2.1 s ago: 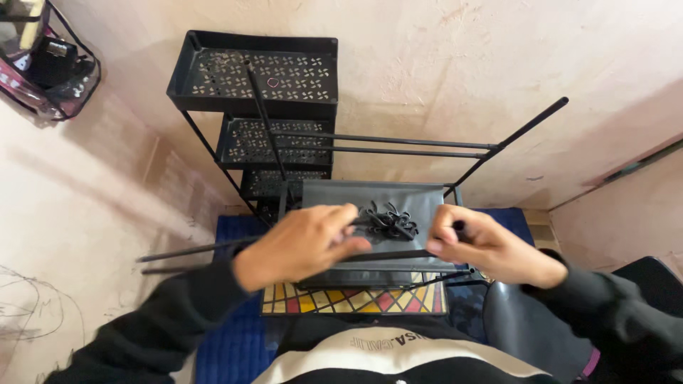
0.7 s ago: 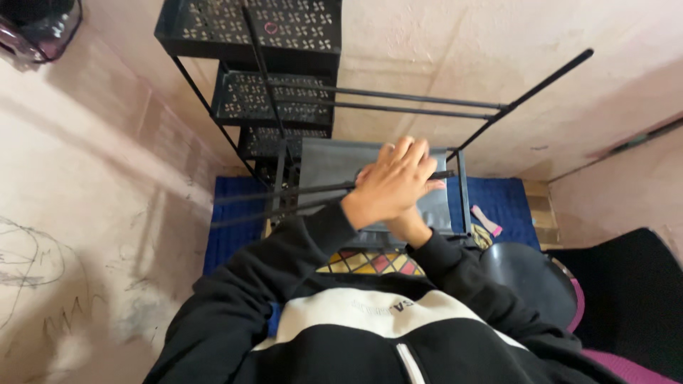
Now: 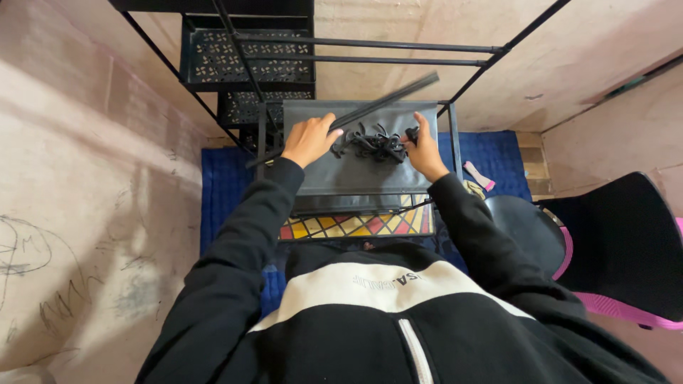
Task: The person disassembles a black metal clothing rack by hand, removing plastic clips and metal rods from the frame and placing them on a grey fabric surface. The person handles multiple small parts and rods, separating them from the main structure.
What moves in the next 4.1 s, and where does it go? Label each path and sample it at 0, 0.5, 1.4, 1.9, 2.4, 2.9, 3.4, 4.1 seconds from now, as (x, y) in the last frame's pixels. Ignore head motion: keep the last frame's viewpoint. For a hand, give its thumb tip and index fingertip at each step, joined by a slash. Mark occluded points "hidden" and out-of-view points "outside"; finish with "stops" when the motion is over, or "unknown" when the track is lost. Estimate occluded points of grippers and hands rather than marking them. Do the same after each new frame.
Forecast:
pair of long black metal rods: (344, 122) (349, 121) (350, 119) (352, 120) (353, 122) (365, 108) stops
black plastic rod connector: (412, 135) (401, 144) (398, 147) (399, 150) (397, 149) (405, 148) hidden hidden
short black metal rod: (539, 21) (539, 21) (539, 21) (539, 21) (539, 21) (539, 21) (546, 3) outside
left hand: (340, 133)/(329, 123) (343, 131)/(342, 120) (338, 128)/(340, 117) (340, 125)/(346, 117) (341, 127)/(355, 112) (365, 117)/(371, 104) (514, 34)/outside (521, 27)/(509, 22)
right hand: (406, 142)/(416, 113) (397, 155)/(401, 125) (385, 164)/(407, 128) (385, 172)/(409, 130) (384, 172)/(411, 133) (478, 82)/(502, 70) outside outside

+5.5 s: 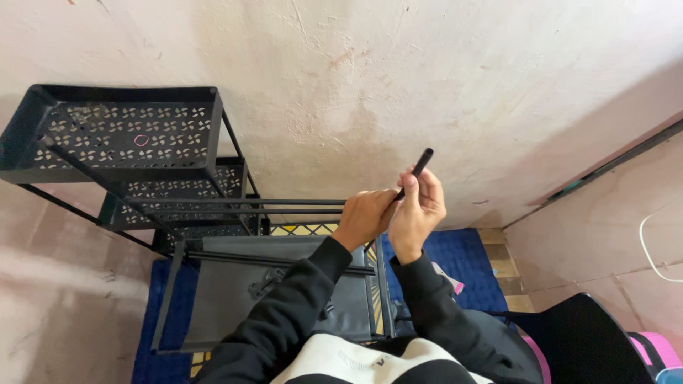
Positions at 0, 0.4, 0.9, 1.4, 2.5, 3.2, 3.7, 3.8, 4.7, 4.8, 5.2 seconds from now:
short black metal rod: (413, 175) (409, 165) (409, 167) (407, 176) (267, 299) (211, 314) stops
short black metal rod: (83, 167) (83, 167) (83, 167) (83, 167) (83, 167) (110, 163) (128, 161) (124, 162) (121, 166) (114, 166) (109, 161)
left hand: (399, 202)/(395, 200) (401, 199)/(394, 196) (404, 202)/(395, 200) (398, 209)/(396, 188) (145, 256)/(141, 249) (143, 197)/(142, 174) (161, 188)/(150, 172) (164, 190)/(157, 176) (167, 197)/(169, 190) (164, 195)/(169, 190) (170, 189)/(166, 175)
right hand: (410, 175)/(415, 167) (415, 165)/(400, 164) (409, 171)/(410, 165) (408, 180)/(403, 166) (279, 299)/(273, 287) (84, 165)/(84, 151) (108, 151)/(121, 180) (105, 148)/(125, 180) (81, 172)/(111, 191) (74, 172)/(106, 189) (98, 171)/(100, 178)

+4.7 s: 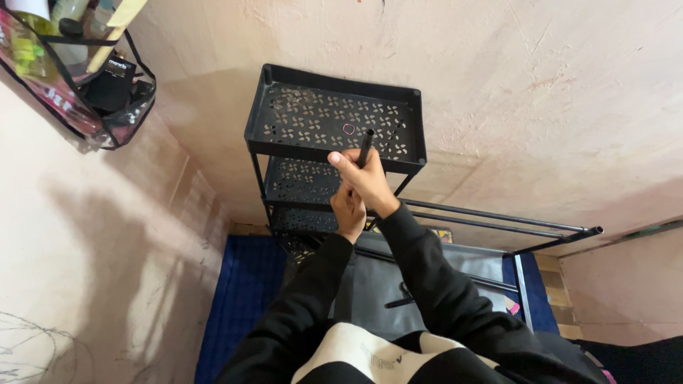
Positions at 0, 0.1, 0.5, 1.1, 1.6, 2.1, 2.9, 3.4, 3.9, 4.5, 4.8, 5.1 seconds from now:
short black metal rod: (363, 156) (363, 155) (369, 151) (365, 155) (371, 152) (369, 147) (375, 137) (409, 192) (404, 286) stops
left hand: (360, 186)/(359, 180) (359, 184)/(359, 180) (367, 180)/(361, 166) (360, 182)/(356, 171) (357, 183)/(359, 176) (361, 180)/(359, 175) (359, 182)/(358, 175) (369, 193)/(368, 185) (350, 206)/(351, 195) (351, 200)/(354, 196) (351, 197)/(350, 183) (350, 198)/(351, 184)
right hand: (334, 156)/(352, 177) (335, 156)/(354, 175) (365, 160)/(354, 165) (372, 155)/(354, 158) (380, 143)/(364, 167) (384, 130)/(368, 164) (384, 136)/(370, 166) (408, 207)/(404, 201) (409, 273)/(408, 259) (346, 197)/(344, 183) (351, 201)/(356, 189) (349, 201)/(353, 188)

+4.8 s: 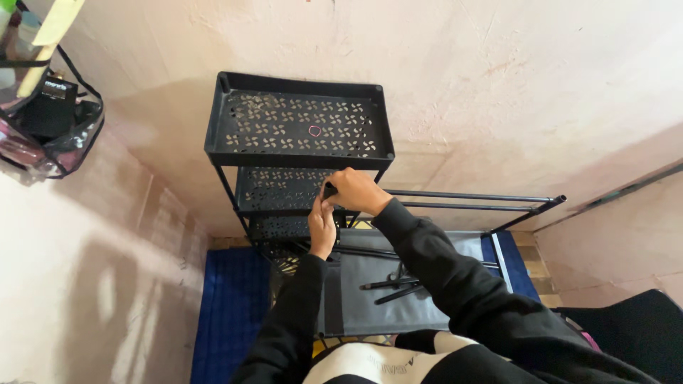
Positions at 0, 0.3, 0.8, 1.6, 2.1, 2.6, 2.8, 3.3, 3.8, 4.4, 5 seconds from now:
pair of long black metal rods: (446, 201) (446, 201) (446, 201) (447, 198) (439, 191) (444, 193) (450, 194) (437, 201) (437, 201) (450, 203) (475, 182)
black plastic rod connector: (546, 206) (546, 206) (546, 206) (546, 206) (546, 206) (546, 206) (546, 206) (546, 206) (546, 206) (574, 205) (605, 201)
black plastic rod connector: (329, 192) (329, 192) (329, 192) (328, 194) (322, 189) (327, 186) (333, 186) (318, 198) (318, 198) (336, 202) (351, 161)
left hand: (327, 201)/(325, 187) (326, 202)/(326, 188) (322, 210)/(329, 203) (336, 190)/(340, 191) (330, 182)/(334, 186) (336, 179)/(339, 184) (342, 181)/(346, 185) (324, 180)/(324, 174) (425, 246)/(422, 247) (532, 215)/(530, 206) (529, 222)/(518, 202)
right hand: (327, 205)/(330, 192) (324, 206)/(327, 192) (332, 217)/(332, 206) (314, 214)/(322, 199) (310, 207)/(314, 208) (309, 202)/(317, 197) (306, 201)/(317, 192) (343, 219)/(346, 205) (523, 239)/(532, 233) (548, 204)/(548, 195) (578, 196)/(573, 190)

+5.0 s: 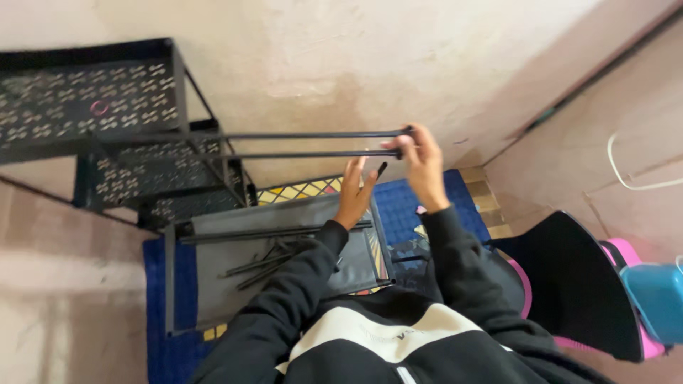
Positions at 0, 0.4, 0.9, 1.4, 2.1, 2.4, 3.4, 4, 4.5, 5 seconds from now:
pair of long black metal rods: (261, 145) (277, 165) (125, 283) outside outside outside outside outside outside (104, 353)
black plastic rod connector: (404, 142) (442, 182) (364, 278) outside outside outside outside outside (322, 327) (321, 275)
black plastic rod connector: (105, 147) (111, 145) outside outside outside hidden hidden outside outside outside
left hand: (374, 173)/(365, 152) (285, 213)/(282, 214) (251, 302)/(239, 288) outside outside outside outside/(227, 374) outside outside (261, 309)/(238, 303)
right hand: (403, 137)/(401, 130) (445, 171)/(441, 169) (376, 256)/(370, 248) outside/(269, 380) outside outside outside outside outside (324, 281)/(320, 260)

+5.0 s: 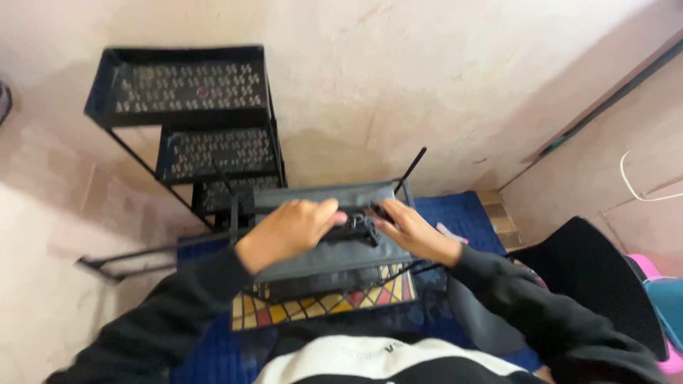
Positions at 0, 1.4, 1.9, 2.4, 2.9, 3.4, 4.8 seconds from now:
pair of long black metal rods: (219, 247) (274, 180) (282, 197) (260, 269) (248, 269) (235, 276) (157, 240)
black plastic rod connector: (98, 269) hidden (304, 109) (390, 249) (404, 255) (409, 280) (465, 180)
left hand: (342, 220)/(324, 216) (271, 188)/(217, 176) (289, 189)/(305, 179) (311, 271)/(303, 254) (339, 266)/(319, 261) (343, 285)/(314, 278) (264, 210)/(248, 211)
right hand: (379, 224)/(376, 209) (343, 230)/(329, 228) (338, 236)/(339, 193) (387, 262)/(382, 231) (397, 270)/(387, 273) (413, 273)/(421, 292) (475, 169)/(459, 183)

